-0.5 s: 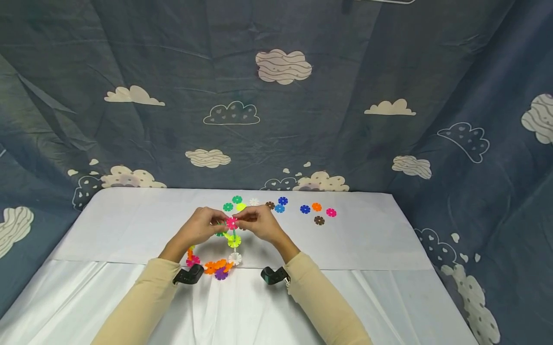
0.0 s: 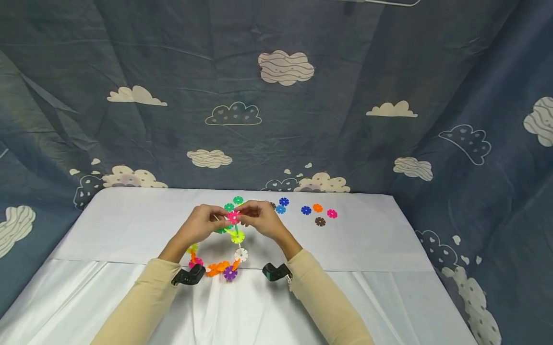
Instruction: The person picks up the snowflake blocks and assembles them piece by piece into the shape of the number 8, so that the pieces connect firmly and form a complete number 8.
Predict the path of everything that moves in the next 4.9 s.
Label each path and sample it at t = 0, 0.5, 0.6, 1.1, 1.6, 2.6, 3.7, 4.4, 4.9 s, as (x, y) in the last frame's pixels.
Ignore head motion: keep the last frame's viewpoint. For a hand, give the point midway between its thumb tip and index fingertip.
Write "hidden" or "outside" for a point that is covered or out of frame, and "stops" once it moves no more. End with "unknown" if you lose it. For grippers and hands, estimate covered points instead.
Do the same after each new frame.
green snowflake block: hidden hidden hidden hidden hidden (228, 223) (236, 225) (238, 210) (238, 211)
right hand: (245, 214) (244, 208) (244, 210) (243, 212) (248, 229) (249, 222) (247, 223) (250, 206) (250, 207)

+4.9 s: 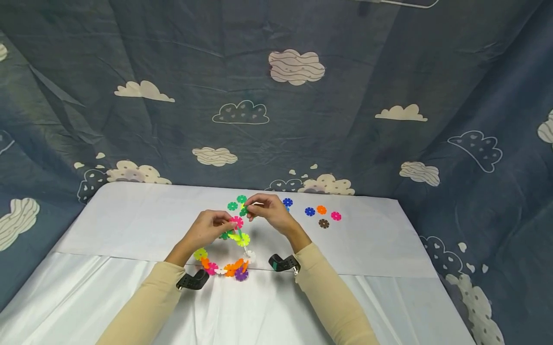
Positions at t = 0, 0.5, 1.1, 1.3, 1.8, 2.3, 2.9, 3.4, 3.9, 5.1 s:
multicolored snowflake block ring assembly: (225, 251) (225, 251) (226, 252) (226, 252) (227, 252) (230, 255) (245, 260) (244, 260) (242, 261) (240, 263)
light green snowflake block: hidden hidden (252, 217) (252, 217) (252, 217) (252, 217) (252, 217) (252, 217) (252, 214) (239, 208)

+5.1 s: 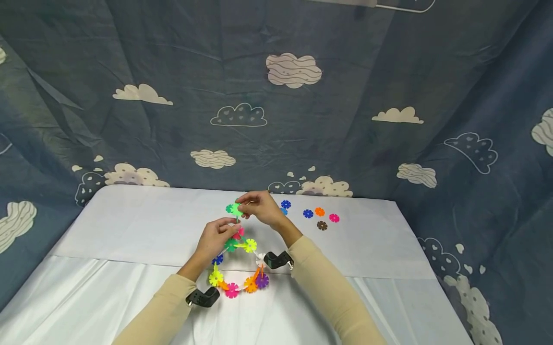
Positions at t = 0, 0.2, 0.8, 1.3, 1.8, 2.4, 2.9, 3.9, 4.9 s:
green snowflake block: (238, 222) (237, 222) (236, 225) (232, 225) (224, 229) (221, 235) (222, 236) (224, 235) (227, 233)
light green snowflake block: (237, 210) (237, 211) (235, 216) (229, 216) (221, 221) (219, 227) (220, 227) (222, 225) (226, 223)
yellow snowflake block: hidden hidden hidden hidden hidden (244, 210) (243, 214) (228, 217) (229, 216)
left hand: (248, 222) (249, 223) (247, 224) (243, 222) (232, 224) (226, 227) (226, 225) (228, 223) (231, 221)
right hand: (246, 205) (246, 205) (243, 211) (239, 211) (232, 217) (253, 209) (252, 213) (239, 212) (240, 212)

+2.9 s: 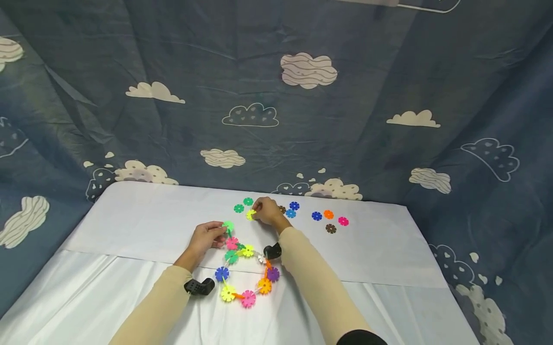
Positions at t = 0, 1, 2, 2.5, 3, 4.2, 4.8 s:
yellow snowflake block: (251, 215) (237, 217) (238, 216) (238, 218) (235, 218) (233, 226) (233, 224)
green snowflake block: (239, 208) (239, 208) (239, 208) (239, 208) (239, 208) (243, 219) (242, 213)
right hand: (261, 214) (247, 213) (248, 212) (248, 215) (245, 215) (254, 218) (252, 210)

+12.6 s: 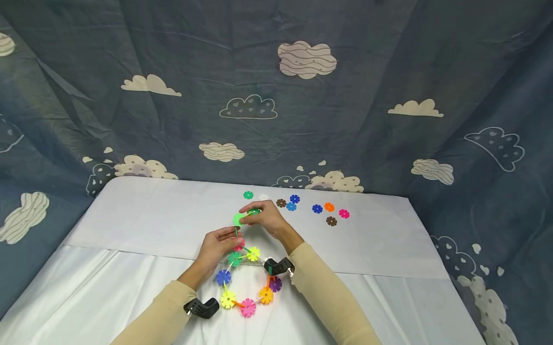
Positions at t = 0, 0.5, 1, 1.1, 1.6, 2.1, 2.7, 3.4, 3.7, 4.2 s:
light green snowflake block: (239, 219) (239, 221) (239, 223) (239, 224) (240, 225) (236, 231) (226, 235) stops
yellow snowflake block: (246, 215) (247, 216) (247, 216) (247, 217) (246, 217) (239, 222) (229, 226) stops
green snowflake block: (254, 213) (255, 212) (254, 213) (254, 213) (253, 213) (245, 215) (234, 218) (232, 219) stops
green snowflake block: (248, 195) (248, 195) (248, 195) (248, 195) (248, 195) (248, 195) (248, 195) (248, 196) (248, 197) (248, 210)
left hand: (248, 232) (250, 232) (251, 232) (251, 233) (253, 233) (244, 225) (239, 216) stops
right hand: (249, 216) (248, 219) (248, 219) (248, 220) (249, 221) (244, 222) (234, 220) (256, 197) (255, 197) (255, 211)

